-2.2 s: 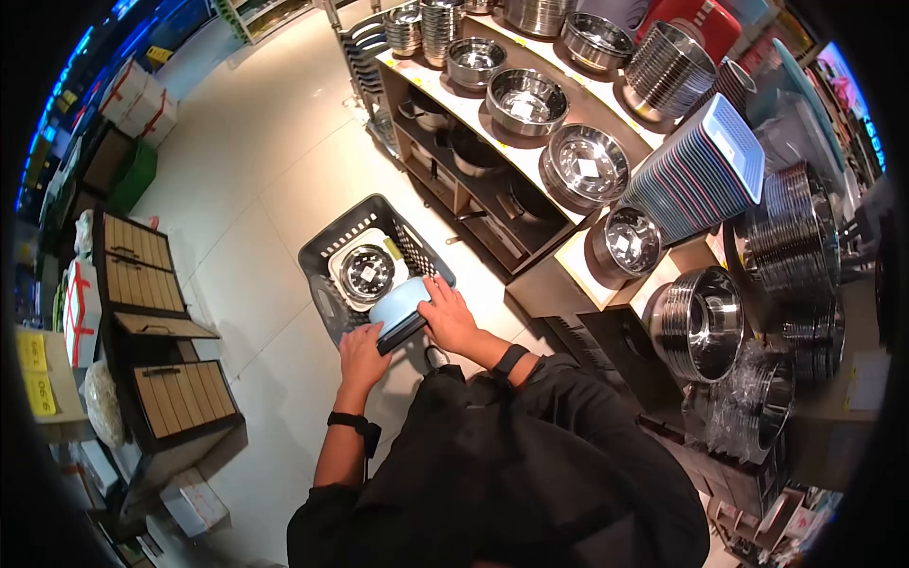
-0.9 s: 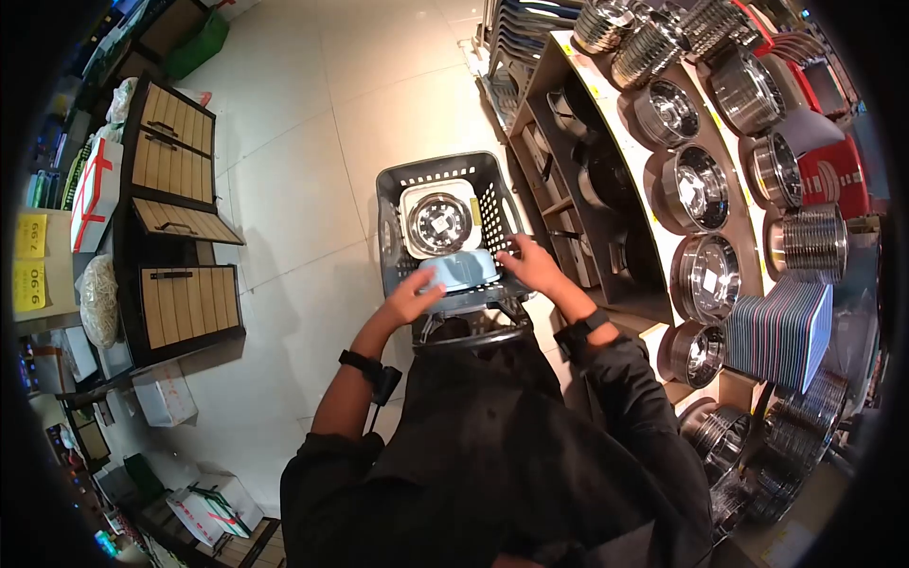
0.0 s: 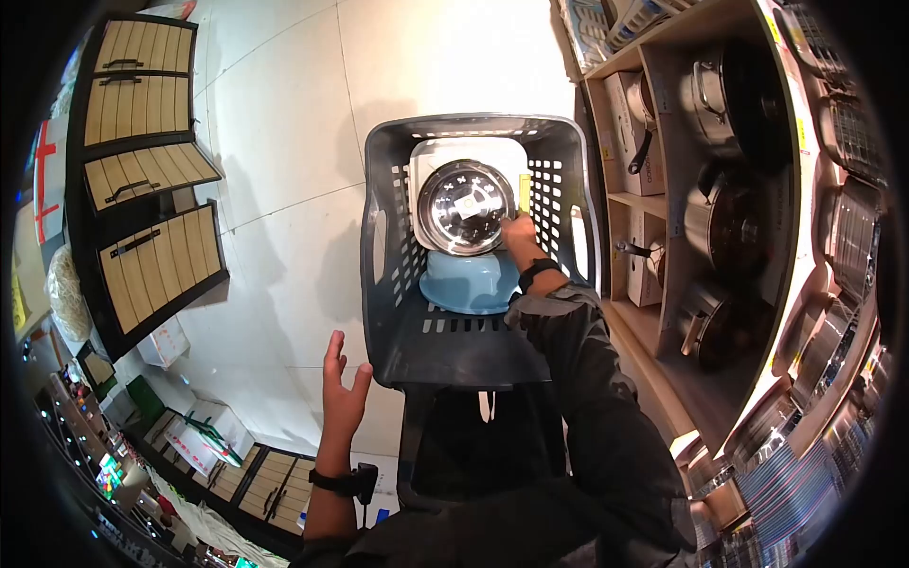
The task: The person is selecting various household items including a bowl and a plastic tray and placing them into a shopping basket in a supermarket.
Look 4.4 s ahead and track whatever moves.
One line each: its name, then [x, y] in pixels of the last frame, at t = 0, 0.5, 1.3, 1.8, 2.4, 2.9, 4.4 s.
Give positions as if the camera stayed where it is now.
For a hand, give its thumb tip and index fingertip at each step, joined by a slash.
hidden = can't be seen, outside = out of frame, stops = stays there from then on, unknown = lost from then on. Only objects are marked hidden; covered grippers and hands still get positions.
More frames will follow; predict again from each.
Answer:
stainless steel bowl: [466, 207] [469, 222] [766, 491] [776, 453] [777, 440] stops
left hand: [365, 362]/[335, 329] [359, 351]/[346, 312] [761, 469]/[781, 441] [785, 427]/[797, 400] unknown
right hand: [501, 214]/[513, 215] [537, 228]/[543, 224] [746, 521]/[760, 507] [762, 479]/[766, 470] [771, 466]/[767, 455] [773, 462]/[768, 450] [514, 478]/[521, 461]

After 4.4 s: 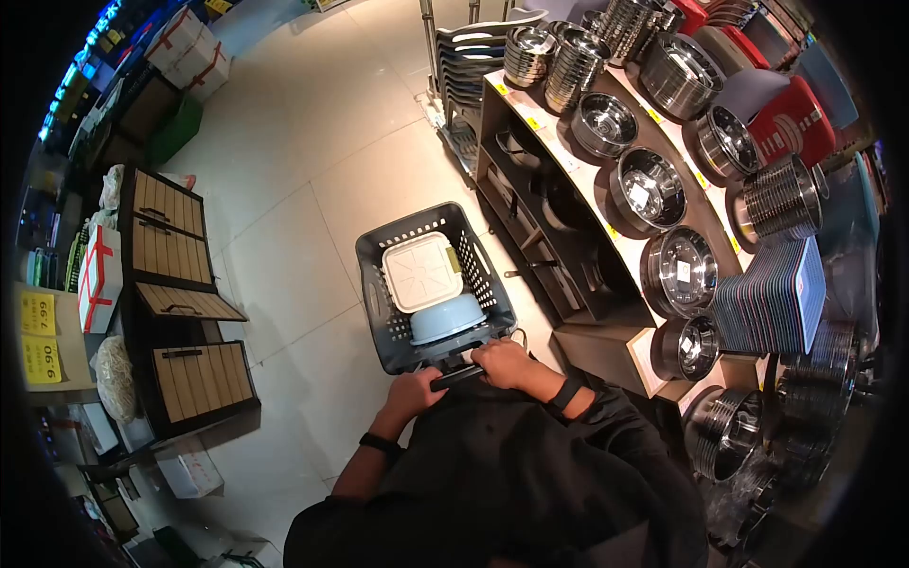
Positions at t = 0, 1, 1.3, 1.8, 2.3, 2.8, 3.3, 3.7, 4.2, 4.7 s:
dark gray wheeled shopping basket: [432, 287] [405, 213] [394, 201] [383, 185] [373, 165] [365, 151] [366, 138] [361, 129] [355, 116] [381, 94]
left hand: [446, 389]/[438, 375] [422, 270]/[409, 266] [413, 240]/[407, 228] [394, 219]/[382, 193] [376, 192]/[366, 172] [360, 178]/[353, 153] [353, 162]/[349, 149] [344, 153]/[344, 145] [350, 126]/[352, 120] [458, 36]/[469, 56]
right hand: [483, 376]/[480, 359] [453, 244]/[453, 233] [446, 222]/[444, 213] [426, 196]/[421, 177] [408, 173]/[406, 157] [393, 154]/[392, 143] [383, 139]/[383, 132] [374, 127]/[374, 119] [371, 117]/[374, 106] [516, 82]/[533, 91]

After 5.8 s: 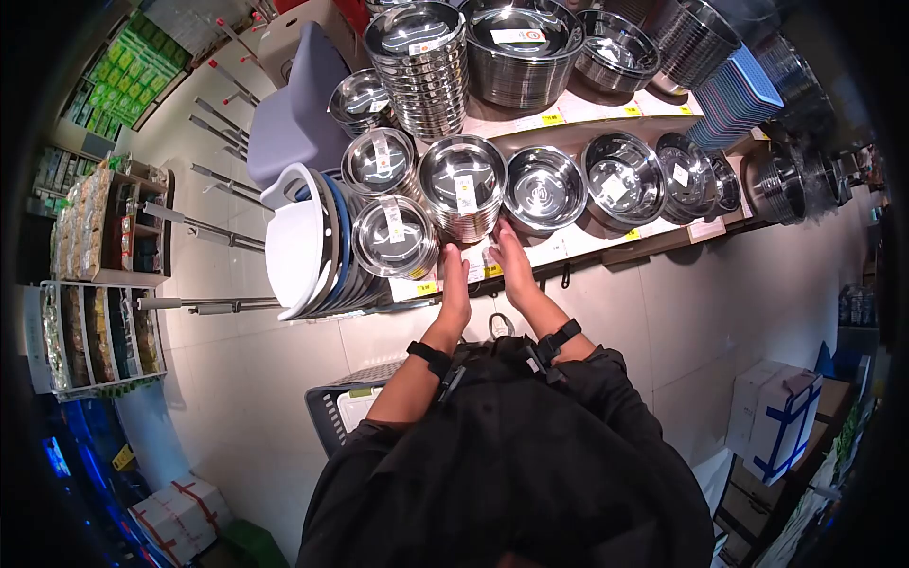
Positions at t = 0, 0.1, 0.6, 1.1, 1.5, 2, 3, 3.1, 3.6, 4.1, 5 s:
dark gray wheeled shopping basket: [348, 409] [348, 409] [348, 409] [348, 409] [348, 409] [348, 409] [313, 451] [306, 449] [282, 446] [252, 437] [217, 402]
left hand: [447, 243]/[448, 238] [446, 238]/[450, 233] [475, 253]/[473, 248] [509, 223]/[509, 224] unknown
right hand: [506, 226]/[501, 216] [504, 226]/[499, 214] [550, 247]/[536, 236] [583, 225]/[572, 216] [584, 223]/[573, 212] [471, 327]/[458, 319] [362, 458]/[353, 453] [359, 459]/[349, 455] [328, 458]/[319, 451] [288, 443]/[258, 432] [253, 418]/[241, 404]

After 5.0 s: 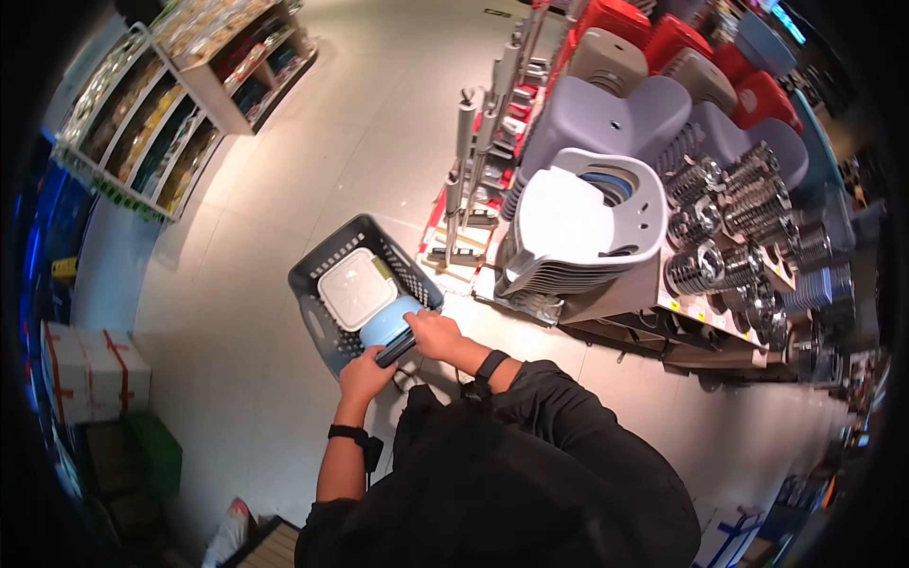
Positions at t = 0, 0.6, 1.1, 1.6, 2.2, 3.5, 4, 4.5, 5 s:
dark gray wheeled shopping basket: [364, 295] [347, 260] [342, 235] [341, 212] [348, 188] [350, 177] stops
mop with thick gray grip and metal pole: [457, 177] [457, 177] [457, 177] [457, 177] [457, 177] [457, 177] [482, 173] [476, 182] [466, 178]
left hand: [395, 362]/[380, 347] [356, 317]/[345, 294] [337, 280]/[331, 261] [326, 240]/[321, 197] [313, 207]/[316, 165] [435, 142]/[450, 133] [485, 180]/[482, 183] [461, 190]/[464, 184] [513, 234]/[501, 243]
right hand: [417, 341]/[410, 317] [386, 298]/[382, 278] [368, 264]/[368, 254] [358, 237]/[360, 221] [345, 205]/[349, 195] [446, 206]/[475, 215] [463, 187]/[472, 187] [457, 196]/[488, 203] [568, 253]/[579, 275]

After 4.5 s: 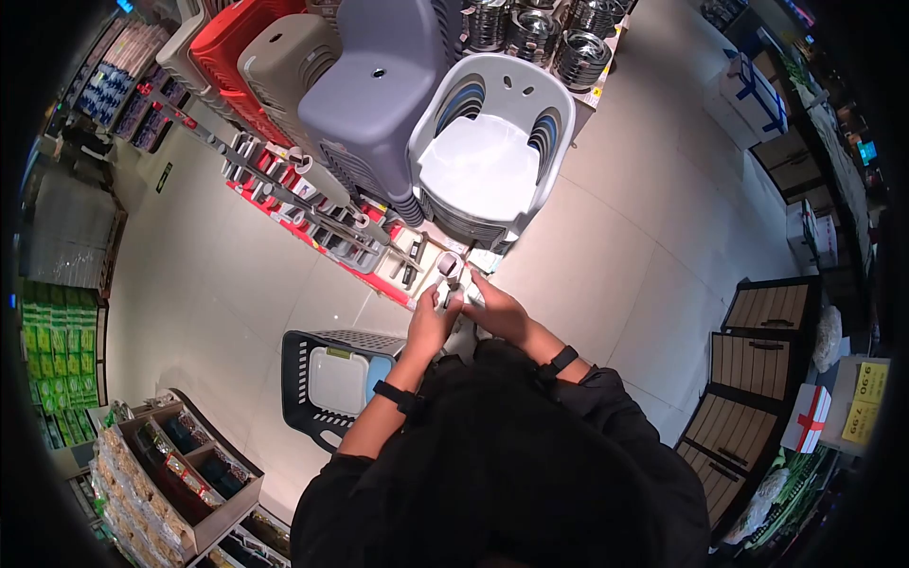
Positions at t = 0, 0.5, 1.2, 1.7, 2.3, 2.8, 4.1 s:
dark gray wheeled shopping basket: [341, 386] [341, 386] [341, 386] [341, 386] [342, 392] [331, 381] [270, 339]
left hand: [455, 296]/[431, 285] [508, 247]/[493, 253] [459, 334]/[441, 329] [423, 366]/[395, 346] [366, 473]/[375, 469] [342, 451]/[353, 453] [250, 398]/[259, 400]
right hand: [464, 303]/[473, 266] [539, 193]/[551, 186] [494, 294]/[480, 268] [469, 313]/[467, 284] [398, 423]/[376, 415] [377, 415]/[367, 408] [284, 375]/[278, 366]

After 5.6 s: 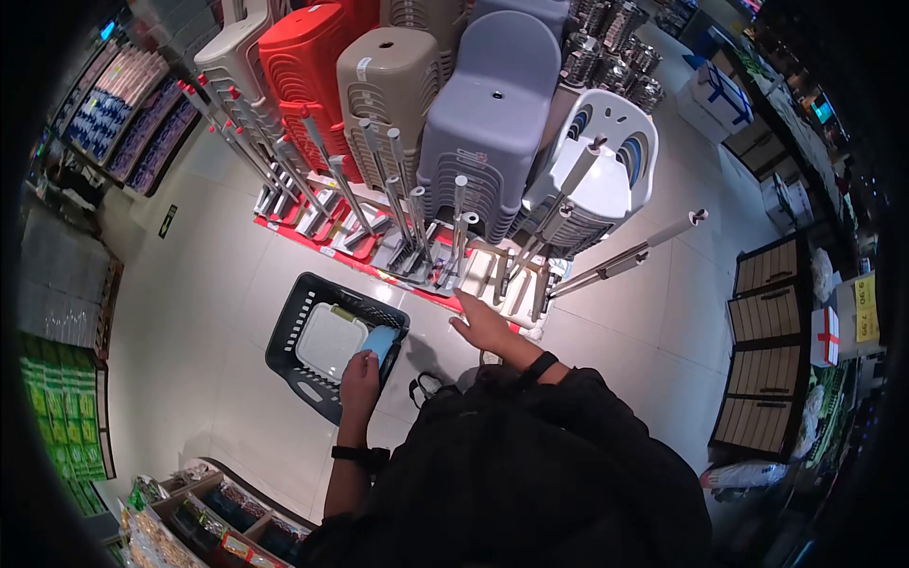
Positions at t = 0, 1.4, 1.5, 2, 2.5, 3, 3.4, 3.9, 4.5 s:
slim mop with white-tipped metal handle: [457, 230] [553, 225] [551, 225] [458, 207] [462, 210] [453, 227] stops
left hand: [372, 353]/[369, 348] [579, 219]/[559, 209] [574, 219]/[549, 198] [454, 199]/[424, 189] [473, 197]/[464, 199] [423, 265]/[401, 254] [371, 356]/[371, 369] [374, 399]/[342, 383] [363, 383]/[353, 377]
right hand: [452, 318]/[457, 286] [550, 222]/[553, 213] [548, 227]/[554, 217] [487, 241]/[500, 215] [463, 220]/[470, 217] [461, 245]/[468, 227] [415, 338]/[394, 312] [388, 374]/[368, 340] [373, 338]/[355, 314]

